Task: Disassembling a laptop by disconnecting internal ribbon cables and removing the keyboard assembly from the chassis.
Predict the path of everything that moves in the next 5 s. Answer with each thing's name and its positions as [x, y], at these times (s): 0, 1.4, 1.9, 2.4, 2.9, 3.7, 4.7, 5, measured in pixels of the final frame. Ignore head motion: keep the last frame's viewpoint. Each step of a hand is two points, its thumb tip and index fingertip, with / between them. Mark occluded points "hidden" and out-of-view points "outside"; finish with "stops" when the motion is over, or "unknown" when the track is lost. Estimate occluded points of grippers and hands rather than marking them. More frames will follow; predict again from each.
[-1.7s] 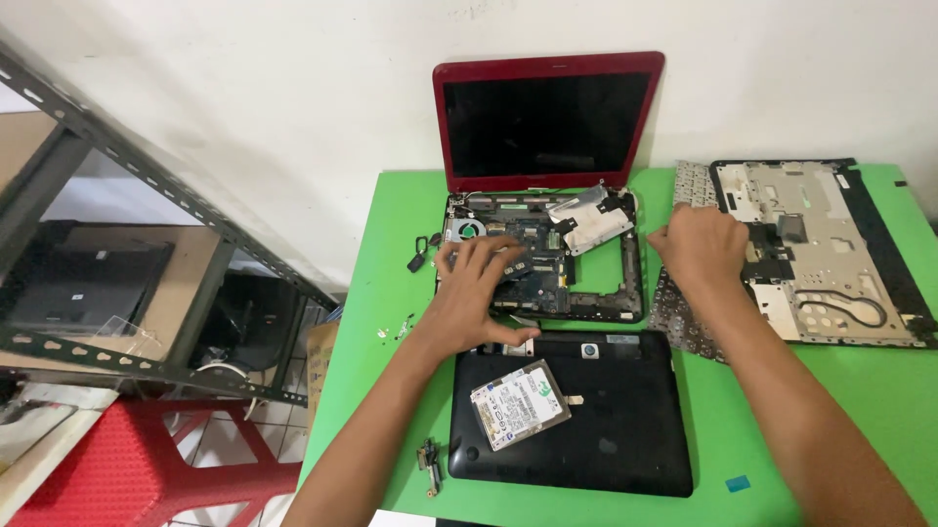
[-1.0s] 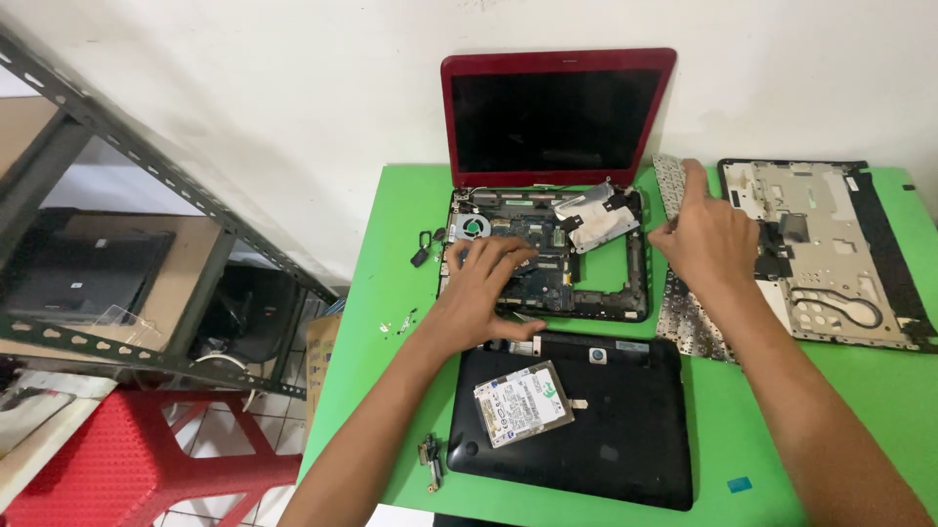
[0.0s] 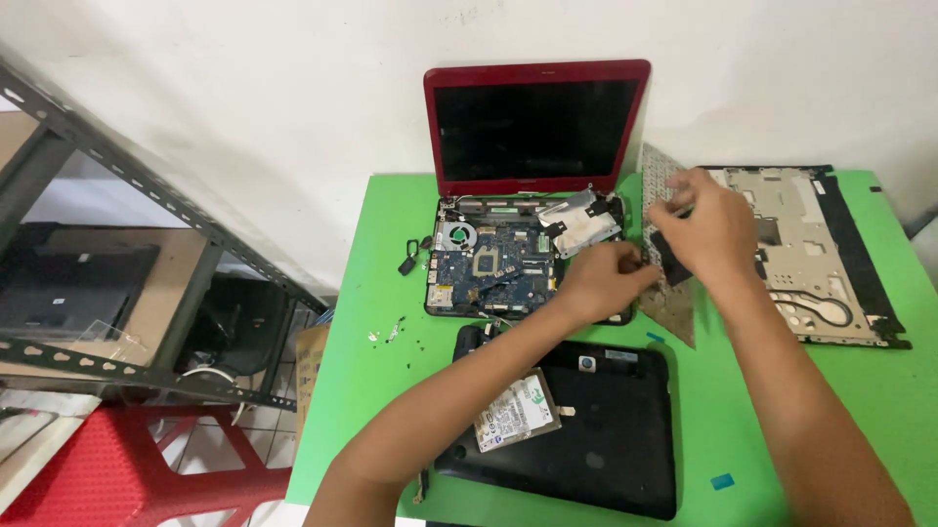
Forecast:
black laptop keyboard: [668, 246] hidden [746, 168] [669, 290] [575, 420] [561, 408] stops
silver hard drive with white label: [517, 411] [511, 403] [496, 259] stops
small black handheld device: [670, 261] hidden [897, 241] [836, 318] [737, 442] hidden hidden hidden
left hand: [662, 277]/[643, 274] [504, 451]/[505, 374] [493, 296]/[497, 234] [461, 327]/[465, 279] [544, 509]/[549, 437] [493, 343]/[480, 326] [424, 510]/[417, 457] [417, 466]/[408, 442]

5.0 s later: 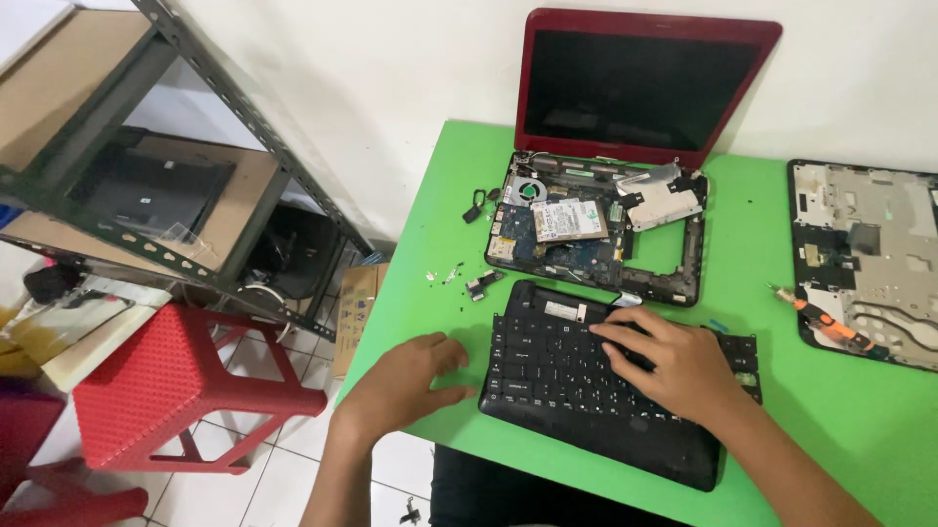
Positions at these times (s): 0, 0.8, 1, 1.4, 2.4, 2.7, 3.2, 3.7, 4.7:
black laptop keyboard: [619, 369] [619, 369] [617, 368] [623, 371] [625, 356] [626, 355] [629, 357] [628, 364] [636, 359]
left hand: [470, 395]/[463, 372] [568, 309]/[565, 288] [577, 384]/[600, 312] [559, 443]/[620, 312] [585, 348]/[603, 301] [586, 345]/[603, 300] [586, 352]/[599, 306] [585, 356]/[582, 311] [590, 305]/[578, 309]
right hand: [609, 347]/[592, 329] [606, 345]/[592, 329] [608, 346]/[595, 324] [622, 342]/[619, 324] [636, 327]/[626, 309] [616, 353]/[605, 329] [622, 327]/[614, 309] [610, 320]/[603, 317] [599, 318]/[604, 315]

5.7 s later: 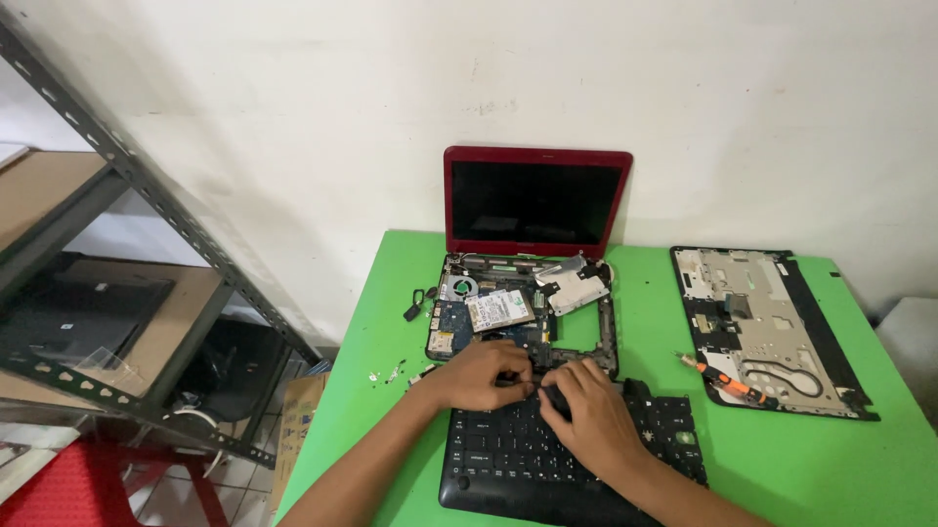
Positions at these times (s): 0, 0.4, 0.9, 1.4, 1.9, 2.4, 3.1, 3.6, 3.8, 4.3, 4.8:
right hand: [542, 395]/[545, 384] [520, 426]/[526, 423] [520, 430]/[525, 426] [516, 437]/[523, 431] [529, 452]/[511, 441] [522, 435]/[522, 434] [526, 428]/[533, 436] [527, 429]/[534, 433] [526, 435]/[530, 439] [525, 429]/[531, 435] [529, 420]/[537, 431]

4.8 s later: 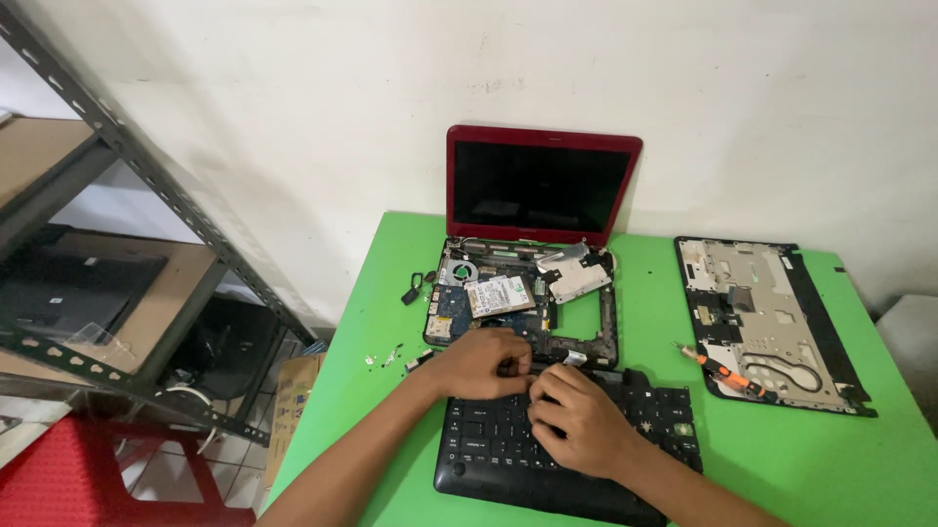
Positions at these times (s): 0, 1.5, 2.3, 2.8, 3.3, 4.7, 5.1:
right hand: [528, 411]/[536, 422] [524, 419]/[523, 418] [526, 420]/[513, 413] [517, 449]/[511, 440] [516, 445]/[511, 445] [578, 428]/[576, 418] [592, 423]/[581, 407]

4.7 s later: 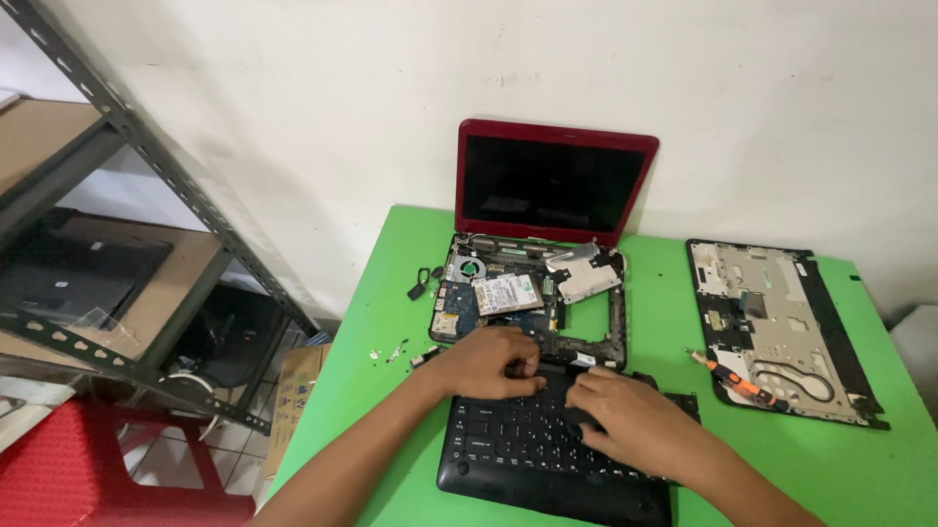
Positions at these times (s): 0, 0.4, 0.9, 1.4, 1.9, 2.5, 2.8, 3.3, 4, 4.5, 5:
black laptop keyboard: [575, 429] [579, 433] [575, 423] [587, 416] [607, 340] [569, 312] [579, 342] [586, 377] [580, 302] stops
small black handheld device: hidden [599, 411] [615, 412] [698, 350] [765, 325] [643, 396] [662, 381] [678, 377] [695, 378] [684, 378] [686, 378]
left hand: [541, 387]/[519, 380] [542, 384]/[522, 377] [556, 390]/[545, 372] [581, 453]/[588, 374] [547, 346]/[532, 318] [543, 330]/[525, 320] [482, 291]/[501, 315] [479, 306]/[492, 265] [509, 315]/[511, 296] [524, 338]/[521, 329] [520, 360]/[515, 349]
right hand: [582, 430]/[581, 420] [597, 426]/[586, 409] [591, 416]/[593, 402] [677, 341]/[684, 336] [742, 313]/[756, 307] [599, 395]/[594, 367] [625, 391]/[617, 368] [656, 393]/[637, 377] [672, 332]/[666, 325] stops

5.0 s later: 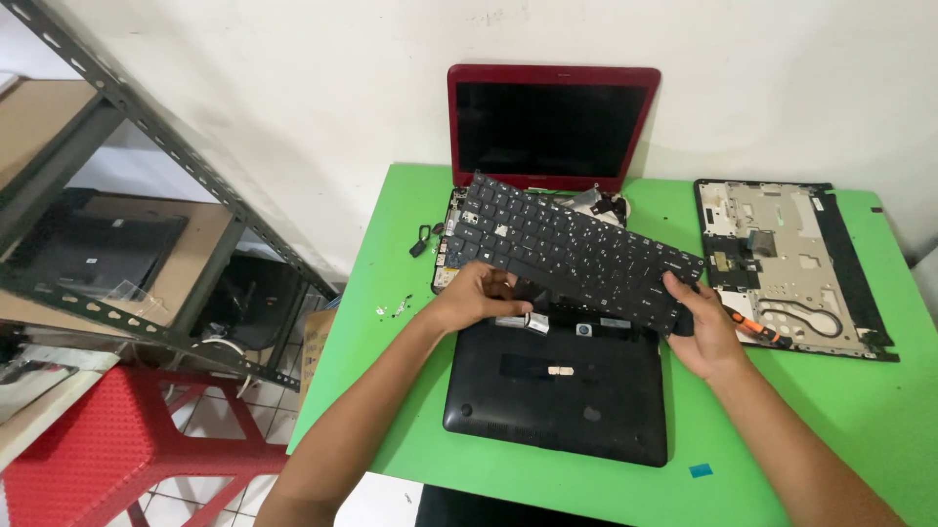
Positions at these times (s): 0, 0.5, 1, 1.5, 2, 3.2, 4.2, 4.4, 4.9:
left hand: [520, 312]/[515, 302] [530, 319]/[532, 301] [528, 316]/[527, 305] [532, 308]/[529, 301] [535, 302]/[531, 297] [526, 298]/[529, 289] [519, 282]/[523, 286] [519, 284]/[523, 291] [522, 288]/[528, 292]

